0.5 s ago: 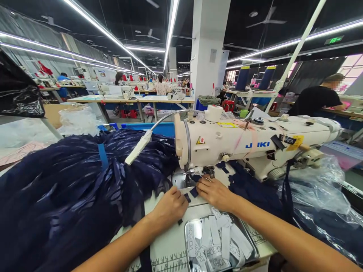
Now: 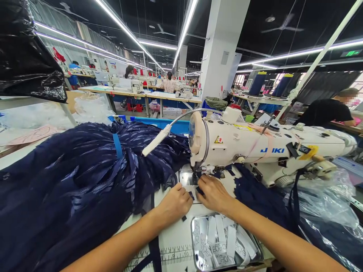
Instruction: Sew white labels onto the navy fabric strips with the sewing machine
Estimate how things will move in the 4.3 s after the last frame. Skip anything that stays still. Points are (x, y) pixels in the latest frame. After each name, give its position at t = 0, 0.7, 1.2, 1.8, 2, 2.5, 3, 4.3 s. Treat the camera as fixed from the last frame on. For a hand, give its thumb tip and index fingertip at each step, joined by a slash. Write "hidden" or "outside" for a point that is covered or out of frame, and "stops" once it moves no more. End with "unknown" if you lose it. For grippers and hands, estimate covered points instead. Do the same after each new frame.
small navy fabric piece: (192, 195) (196, 190) (196, 191) (196, 190) (195, 189) (196, 179) (196, 179) (193, 179)
left hand: (188, 197)/(185, 202) (194, 190)/(193, 193) (194, 192)/(193, 196) (192, 193)/(190, 198) (190, 200)/(190, 201) (197, 192)/(199, 195) (196, 192)/(200, 192) (184, 181)/(191, 175)
right hand: (199, 190)/(199, 190) (202, 188)/(205, 193) (202, 187)/(202, 193) (204, 195)/(198, 197) (205, 194)/(196, 194) (207, 185)/(197, 181) (207, 185)/(197, 180) (201, 190)/(195, 182)

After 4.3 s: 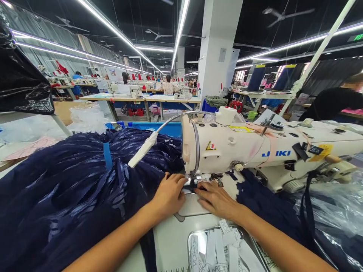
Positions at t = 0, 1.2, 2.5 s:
left hand: (180, 190)/(188, 183) (184, 202)/(193, 195) (185, 185)/(188, 184)
right hand: (200, 200)/(193, 191) (202, 197)/(194, 191) (209, 201)/(205, 198)

